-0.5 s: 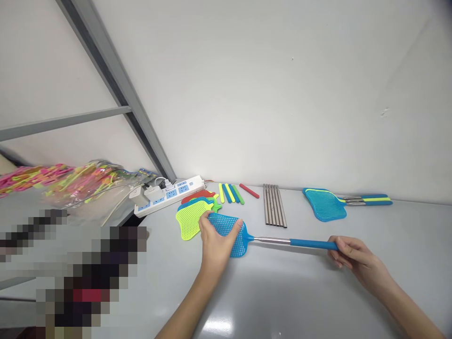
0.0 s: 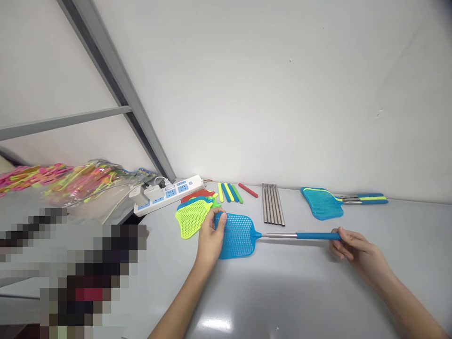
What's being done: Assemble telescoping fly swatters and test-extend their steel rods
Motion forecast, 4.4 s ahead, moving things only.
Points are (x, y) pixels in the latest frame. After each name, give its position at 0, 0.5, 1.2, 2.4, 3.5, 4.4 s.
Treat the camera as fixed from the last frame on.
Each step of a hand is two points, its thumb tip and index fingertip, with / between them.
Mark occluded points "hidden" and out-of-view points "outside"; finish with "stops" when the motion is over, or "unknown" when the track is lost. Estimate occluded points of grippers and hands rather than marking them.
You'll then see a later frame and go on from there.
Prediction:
blue fly swatter: (270, 235) (270, 239) (275, 256) (274, 251) (263, 262) (257, 262)
left hand: (225, 214)/(226, 213) (220, 214)/(227, 210) (238, 221)/(241, 223) (233, 215)/(227, 208) (278, 269)/(283, 273) (283, 270)/(282, 277)
right hand: (340, 226)/(344, 250) (329, 233)/(340, 257) (315, 259)/(314, 277) (314, 256)/(312, 273) (308, 264)/(309, 280) (301, 268)/(311, 289)

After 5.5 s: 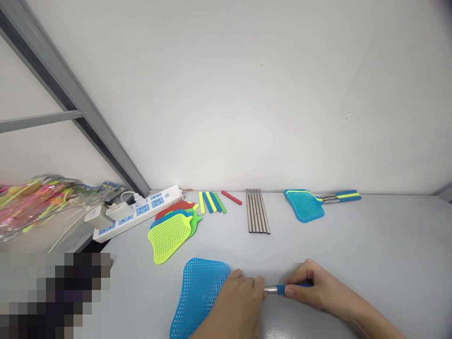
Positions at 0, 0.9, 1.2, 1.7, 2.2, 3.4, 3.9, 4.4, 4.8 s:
blue fly swatter: (239, 292) (257, 274) (263, 273) (262, 273) (288, 253) (319, 201) (322, 210) (323, 211) (319, 203)
left hand: (253, 311)/(262, 300) (265, 278)/(259, 286) (263, 278)/(259, 284) (263, 276)/(259, 290) (262, 273)/(271, 257) (281, 319)/(297, 310) (287, 325)/(300, 304) (289, 328)/(298, 314) (287, 324)/(297, 312)
right hand: (285, 292)/(311, 306) (306, 258)/(298, 265) (315, 246)/(307, 252) (307, 240)/(297, 242) (306, 232)/(299, 228) (333, 192)/(330, 193) (326, 195)/(323, 200) (330, 208)/(332, 208) (336, 204)/(333, 201)

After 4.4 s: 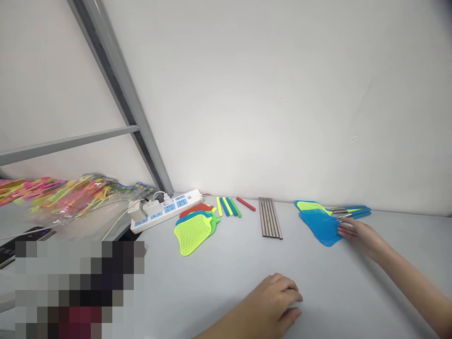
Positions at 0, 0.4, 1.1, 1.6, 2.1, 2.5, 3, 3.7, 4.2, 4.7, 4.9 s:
yellow-green swatter head: (194, 234) (194, 234) (194, 234) (194, 234) (196, 228) (197, 226) (192, 212) (226, 206) (249, 241) (254, 255) (254, 256)
telescoping steel rod: (277, 218) (277, 218) (277, 218) (277, 218) (277, 217) (284, 217) (286, 216) (295, 213) (302, 262) (305, 238) (303, 235)
left hand: (301, 317)/(310, 307) (300, 313)/(309, 305) (299, 307)/(310, 306) (261, 252)/(267, 245) (211, 233)/(195, 213) (209, 231)/(199, 214) (196, 221)/(191, 208) (223, 226)/(228, 203) (247, 256)/(258, 239) (267, 281)/(252, 234) (264, 277)/(255, 236)
right hand: (341, 219)/(342, 219) (346, 216)/(343, 213) (342, 217)/(340, 215) (312, 222)/(309, 222) (279, 228)/(284, 222) (293, 229)/(295, 223) (295, 229)/(302, 230) (312, 232)/(309, 236) (320, 232)/(314, 237) (328, 228)/(322, 231) (328, 228)/(323, 230)

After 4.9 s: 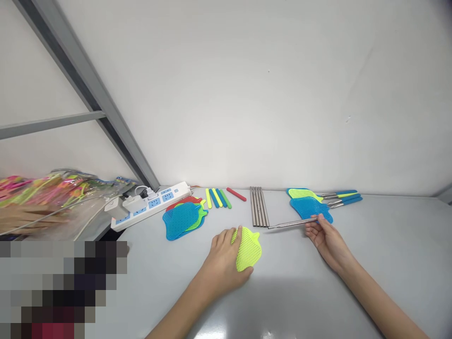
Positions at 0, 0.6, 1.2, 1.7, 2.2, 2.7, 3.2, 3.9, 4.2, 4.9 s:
yellow-green swatter head: (243, 249) (245, 247) (246, 245) (257, 258) (257, 259) (257, 257) (256, 257) (258, 257) (259, 257) (255, 252)
telescoping steel rod: (294, 223) (288, 227) (290, 227) (301, 233) (304, 233) (303, 232) (304, 232) (308, 230) stops
left hand: (253, 268)/(244, 228) (251, 267)/(244, 227) (252, 266)/(246, 222) (258, 285)/(259, 230) (259, 285)/(258, 232) (259, 284)/(259, 234) (258, 286)/(263, 239) (258, 281)/(273, 245) (264, 281)/(273, 243) (263, 261)/(261, 233)
right hand: (318, 215)/(313, 217) (313, 217)/(307, 218) (318, 217)/(311, 219) (326, 215)/(319, 219) (326, 216)/(319, 221) (324, 217)/(324, 230) (325, 217)/(315, 219) (313, 222)/(302, 227) stops

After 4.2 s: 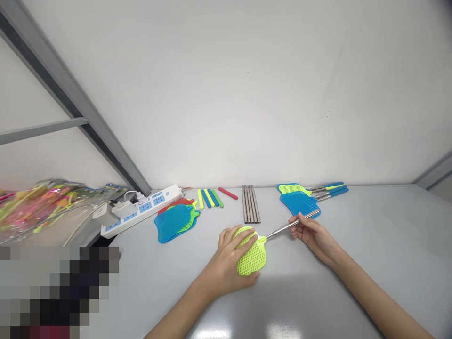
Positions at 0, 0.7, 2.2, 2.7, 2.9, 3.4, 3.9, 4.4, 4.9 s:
yellow-green swatter head: (246, 251) (242, 247) (241, 246) (244, 238) (247, 234) (250, 226) (253, 213) (252, 210) (236, 228)
telescoping steel rod: (293, 224) (291, 225) (294, 224) (299, 220) (302, 218) (307, 215) (310, 212) (307, 212) (293, 224)
left hand: (254, 275)/(261, 238) (251, 255)/(250, 229) (242, 244)/(246, 224) (237, 239)/(240, 220) (233, 235)/(234, 214) (234, 234)/(230, 210) (239, 238)/(236, 212) (241, 241)/(237, 213) (250, 253)/(255, 227)
right hand: (300, 214)/(291, 221) (299, 216)/(291, 221) (301, 215)/(293, 220) (307, 212)/(299, 216) (311, 210)/(302, 214) (315, 209)/(307, 211) (318, 207)/(312, 207) (315, 208)/(308, 208) (298, 217)/(291, 219)

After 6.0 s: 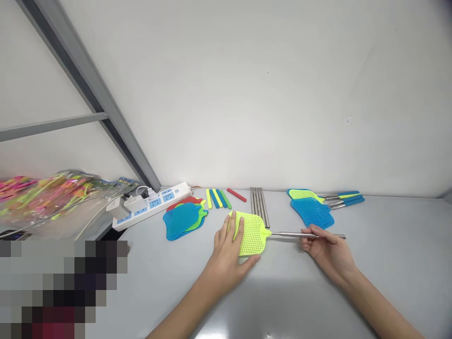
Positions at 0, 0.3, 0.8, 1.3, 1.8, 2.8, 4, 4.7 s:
yellow-green swatter head: (247, 234) (246, 245) (245, 244) (250, 261) (250, 270) (252, 267) (243, 264) (241, 254)
telescoping steel rod: (308, 235) (307, 242) (307, 243) (314, 243) (318, 250) (309, 228) (289, 211) (294, 200)
left hand: (256, 256)/(246, 219) (258, 269)/(258, 228) (261, 261)/(251, 223) (248, 239)/(254, 239) (252, 244)/(256, 247) (249, 241)/(254, 244) (242, 240)/(246, 242) (235, 232)/(243, 230)
right hand: (313, 226)/(311, 229) (307, 229)/(301, 239) (305, 234)/(296, 242) (305, 230)/(296, 241) (300, 243)/(300, 253) (330, 202)/(339, 209) (310, 173)/(319, 189) (327, 163)/(322, 170)

